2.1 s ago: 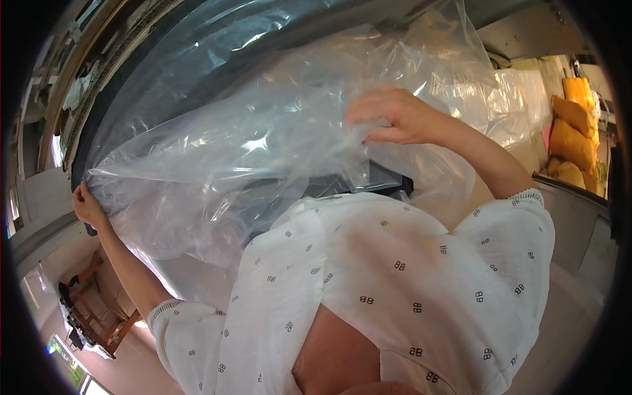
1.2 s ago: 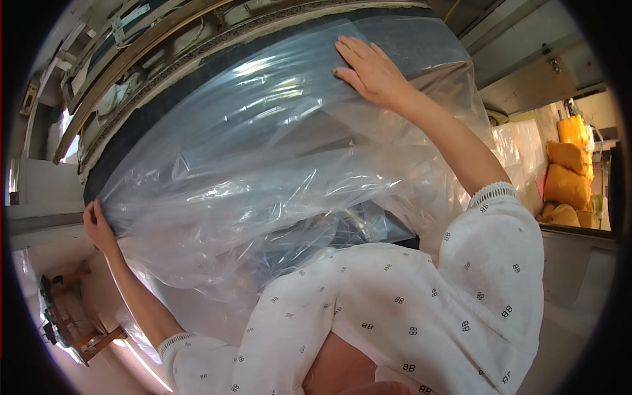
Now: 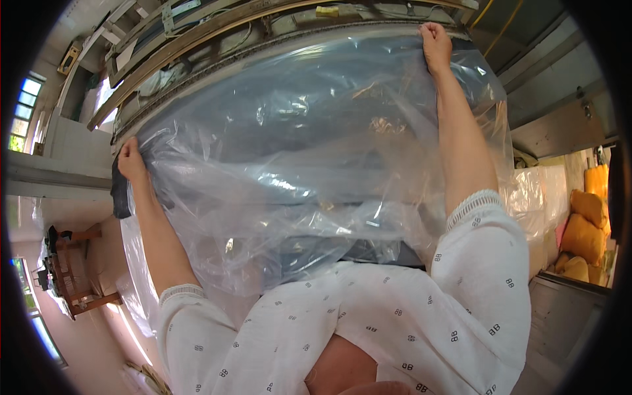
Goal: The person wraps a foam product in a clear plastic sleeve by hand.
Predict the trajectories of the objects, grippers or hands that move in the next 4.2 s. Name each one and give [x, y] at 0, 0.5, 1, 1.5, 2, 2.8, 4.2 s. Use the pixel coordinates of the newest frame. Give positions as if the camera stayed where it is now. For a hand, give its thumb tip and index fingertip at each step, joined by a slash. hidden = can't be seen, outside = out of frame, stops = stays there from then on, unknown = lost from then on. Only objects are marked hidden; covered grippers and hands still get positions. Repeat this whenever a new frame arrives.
large clear plastic sleeve: [296, 158] [303, 141] [302, 137] [306, 139] [296, 188] [380, 199] [278, 183]
left hand: [125, 137]/[127, 137] [136, 109]/[134, 115] [124, 122]/[125, 124] [129, 123]/[128, 127] [72, 291]/[74, 285] [392, 80]/[403, 68] [127, 135]/[129, 134]
right hand: [421, 27]/[423, 26] [416, 22]/[423, 22] [429, 17]/[438, 23] [427, 17]/[435, 21] [365, 81]/[367, 74] [401, 121]/[397, 91] [479, 44]/[490, 46]

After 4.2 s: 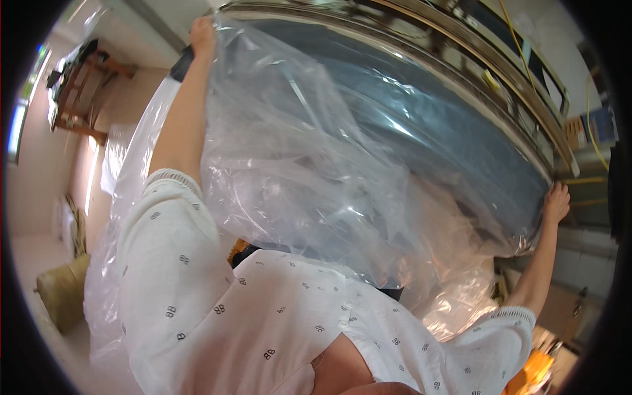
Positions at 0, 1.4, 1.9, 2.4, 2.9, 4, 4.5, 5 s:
large clear plastic sleeve: [336, 168] [444, 238] [414, 199] [380, 191] [378, 179] [359, 152] [393, 158] [400, 153]
left hand: [221, 15]/[223, 16] [215, 16]/[210, 17] [119, 74]/[117, 77] [84, 108]/[87, 105] [95, 65]/[100, 58] [225, 4]/[219, 5] [217, 4]/[207, 8] [179, 11]/[185, 14]

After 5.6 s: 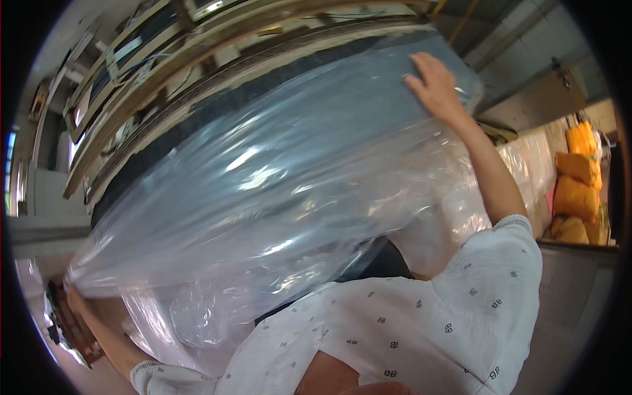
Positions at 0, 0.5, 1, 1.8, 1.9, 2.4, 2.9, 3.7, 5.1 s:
large clear plastic sleeve: [276, 188] [310, 185] [286, 217] [254, 187] [253, 182] [256, 180] [246, 177] [273, 198] [329, 169]
left hand: [72, 285]/[72, 290] [202, 185]/[196, 180] [149, 304]/[146, 306] [112, 163]/[113, 162] [112, 157]/[113, 156] [111, 164]/[111, 175] [101, 183]/[105, 181] [272, 269]/[270, 263] [46, 157]/[44, 147]
right hand: [409, 78]/[415, 57] [411, 57]/[421, 41] [381, 58]/[380, 49] [365, 21]/[368, 22] [362, 20]/[366, 20] [370, 18]/[385, 17] [356, 39]/[367, 43] [397, 24]/[402, 28] [477, 163]/[477, 161]

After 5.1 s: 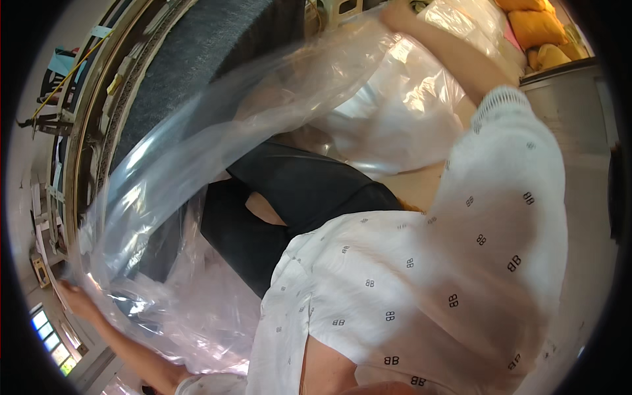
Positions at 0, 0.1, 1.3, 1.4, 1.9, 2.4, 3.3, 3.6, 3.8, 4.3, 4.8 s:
large clear plastic sleeve: [207, 148] [209, 141] [200, 124] [203, 123] [208, 110] [236, 74] [236, 74] hidden hidden hidden hidden
clear plastic sheet: [385, 109] [385, 109] [385, 109] [385, 109] [378, 98] [487, 76] [171, 167] [217, 271] [211, 286] [192, 293] [177, 324]
left hand: [62, 301]/[57, 296] [113, 307]/[112, 307] [134, 214]/[127, 198] [136, 206]/[130, 191] [120, 166]/[114, 158] [173, 103]/[166, 87] [36, 203]/[31, 177] [132, 336]/[129, 333] [193, 339]/[187, 334] [119, 253]/[118, 256] [115, 292]/[114, 294]
right hand: [371, 33]/[370, 32] outside [372, 60]/[375, 71] [374, 70]/[376, 81] [403, 104]/[399, 106] [409, 76]/[409, 71] [267, 174]/[240, 173] [220, 355]/[196, 352] [156, 258]/[135, 255] [168, 256]/[144, 257] [151, 241]/[157, 236]

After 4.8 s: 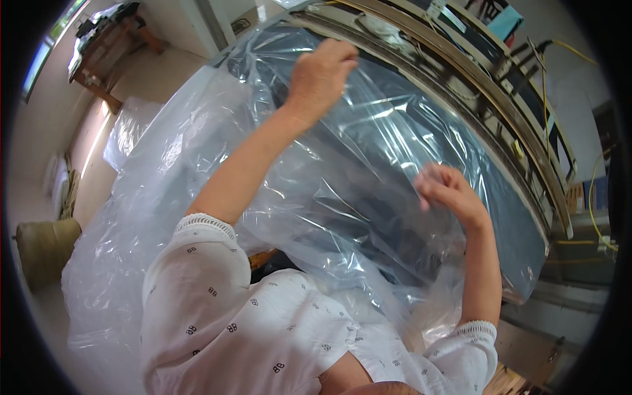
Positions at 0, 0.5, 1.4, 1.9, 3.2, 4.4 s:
clear plastic sheet: [321, 188] [320, 169] [351, 216] [426, 242] [419, 214] [387, 177]
left hand: [351, 62]/[349, 58] [273, 31]/[267, 30] [262, 23]/[260, 20] [257, 21]/[251, 19] [147, 18]/[154, 12] [300, 13]/[299, 18]
right hand: [425, 189]/[419, 188] [471, 200]/[468, 201] [437, 298]/[438, 296] [546, 306]/[549, 303] [584, 230]/[585, 224] [551, 235]/[551, 242]

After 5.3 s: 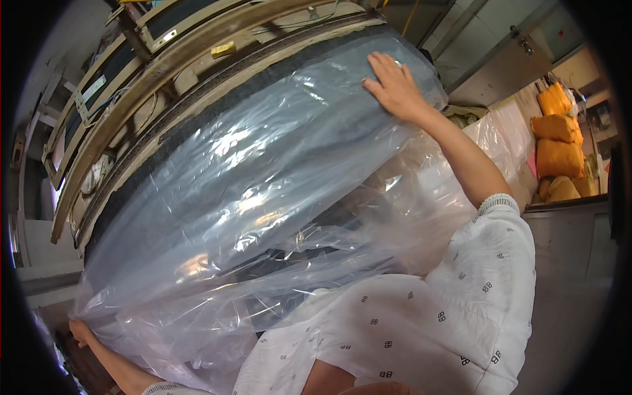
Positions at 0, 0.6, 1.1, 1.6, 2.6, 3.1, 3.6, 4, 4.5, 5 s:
clear plastic sheet: [267, 193] [299, 181] [295, 199] [251, 195] [263, 241] [234, 234] [231, 207] [227, 205] [226, 202] [248, 236]
left hand: [71, 313]/[68, 314] [146, 266]/[141, 270] [180, 322]/[177, 325] [99, 233]/[100, 232] [185, 363]/[183, 363] [89, 309]/[88, 304] [85, 213]/[86, 211] [88, 215]/[86, 223] [85, 220]/[85, 225] [155, 163]/[147, 158]
right hand: [368, 82]/[376, 58] [367, 63]/[368, 44] [357, 27]/[357, 28] [346, 24]/[349, 23] [293, 69]/[298, 53] [300, 9]/[305, 10] [313, 27]/[318, 28] [315, 27]/[329, 22] [317, 18]/[328, 25] [413, 17]/[418, 5]

